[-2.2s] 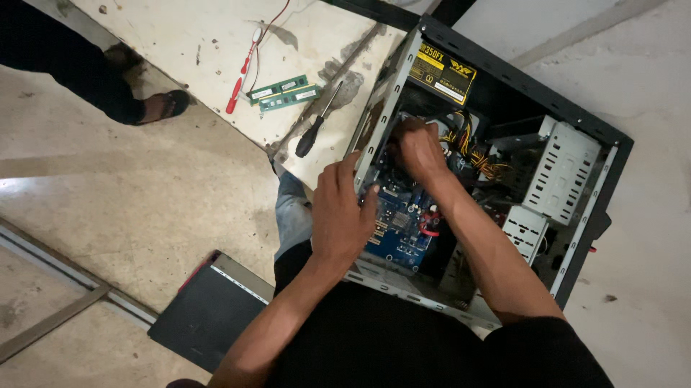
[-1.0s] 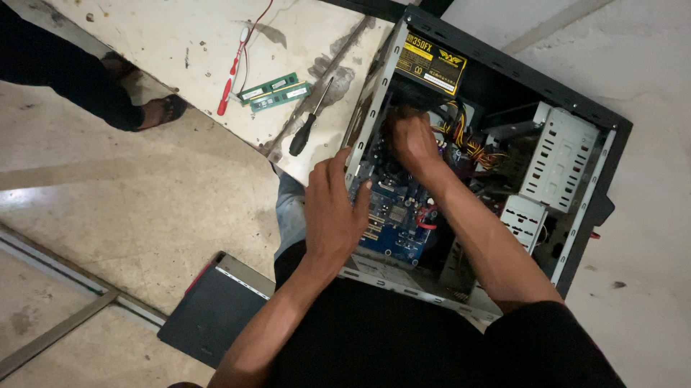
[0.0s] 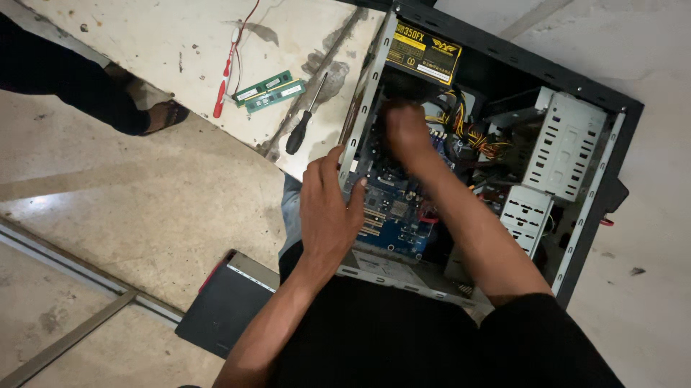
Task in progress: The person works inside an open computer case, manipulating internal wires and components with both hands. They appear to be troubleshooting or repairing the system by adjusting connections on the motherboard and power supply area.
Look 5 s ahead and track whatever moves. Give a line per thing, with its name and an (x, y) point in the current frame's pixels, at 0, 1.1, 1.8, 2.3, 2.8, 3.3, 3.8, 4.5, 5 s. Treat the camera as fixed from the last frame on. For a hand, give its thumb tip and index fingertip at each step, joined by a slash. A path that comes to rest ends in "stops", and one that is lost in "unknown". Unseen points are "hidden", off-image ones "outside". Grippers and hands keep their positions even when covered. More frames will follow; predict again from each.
left hand: (361, 182)/(342, 146) (363, 177)/(344, 142) (363, 181)/(342, 145) (363, 178)/(341, 142) (363, 176)/(341, 140) (362, 171)/(343, 138) (361, 175)/(347, 139) (438, 218)/(441, 218) (431, 207)/(426, 208)
right hand: (391, 119)/(390, 125) (393, 122)/(394, 131) (391, 126)/(395, 123) (399, 126)/(404, 125) (393, 128)/(394, 134) (392, 130)/(398, 127) (418, 145)/(422, 132) (536, 255)/(535, 247) (529, 241)/(530, 236)

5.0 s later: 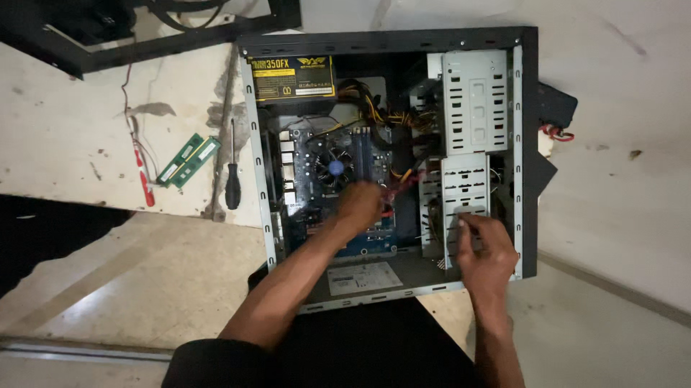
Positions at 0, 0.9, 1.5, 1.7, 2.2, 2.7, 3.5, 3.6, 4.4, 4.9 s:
bundle of thin multicolored connector wires: hidden (418, 225) (399, 249) (385, 258) (396, 239) (398, 228) (388, 233) (388, 232) (387, 237) (378, 242)
left hand: (380, 206)/(377, 208) (416, 222)/(417, 210) (400, 249)/(388, 243) (376, 252)/(375, 245) (257, 231)/(247, 221) (259, 223)/(253, 209) (256, 219)/(251, 203) (260, 218)/(251, 203) (252, 219)/(248, 202) (251, 219)/(248, 203)
right hand: (463, 221)/(461, 217) (481, 224)/(478, 220) (399, 268)/(401, 246) (382, 267)/(384, 251) (394, 233)/(396, 229) (394, 220)/(401, 219) (390, 223)/(391, 215) (389, 223)/(391, 216) (390, 229)/(385, 228) (383, 243)/(376, 239)

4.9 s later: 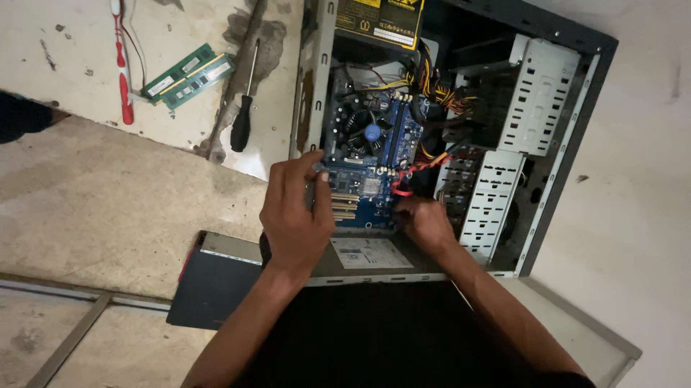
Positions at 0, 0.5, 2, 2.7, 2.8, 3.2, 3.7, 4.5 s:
right hand: (403, 221)/(395, 216) (398, 222)/(393, 218) (399, 225)/(395, 219) (397, 224)/(395, 218) (397, 227)/(394, 219) (394, 226)/(395, 220) (390, 225)/(391, 219) (411, 243)/(408, 228)

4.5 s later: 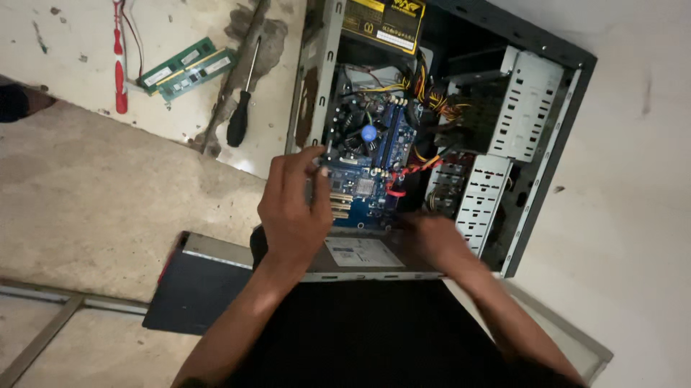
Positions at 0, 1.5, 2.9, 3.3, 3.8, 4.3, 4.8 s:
bundle of thin multicolored connector wires: (399, 224) (450, 206) (449, 203) (445, 221) (412, 249) (403, 241) (404, 239)
left hand: (322, 171)/(323, 152) (445, 195)/(442, 190) (448, 173)/(446, 167) (438, 201)/(430, 180) (393, 254)/(387, 246) (371, 244)/(367, 244) (373, 243)/(367, 238)
right hand: (404, 240)/(401, 226) (461, 221)/(474, 202) (452, 224)/(455, 216) (458, 219)/(453, 212) (422, 209)/(420, 208) (413, 207)/(418, 210) (409, 204)/(407, 205)

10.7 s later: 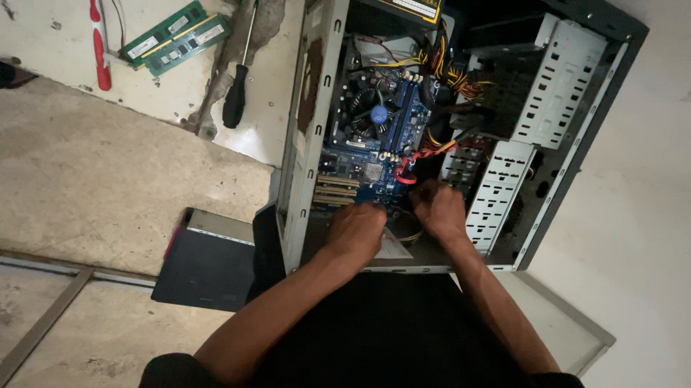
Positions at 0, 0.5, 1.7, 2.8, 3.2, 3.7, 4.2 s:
right hand: (415, 198)/(416, 192) (410, 192)/(414, 189) (409, 194)/(411, 190) (420, 203)/(420, 190) (419, 196)/(417, 182) stops

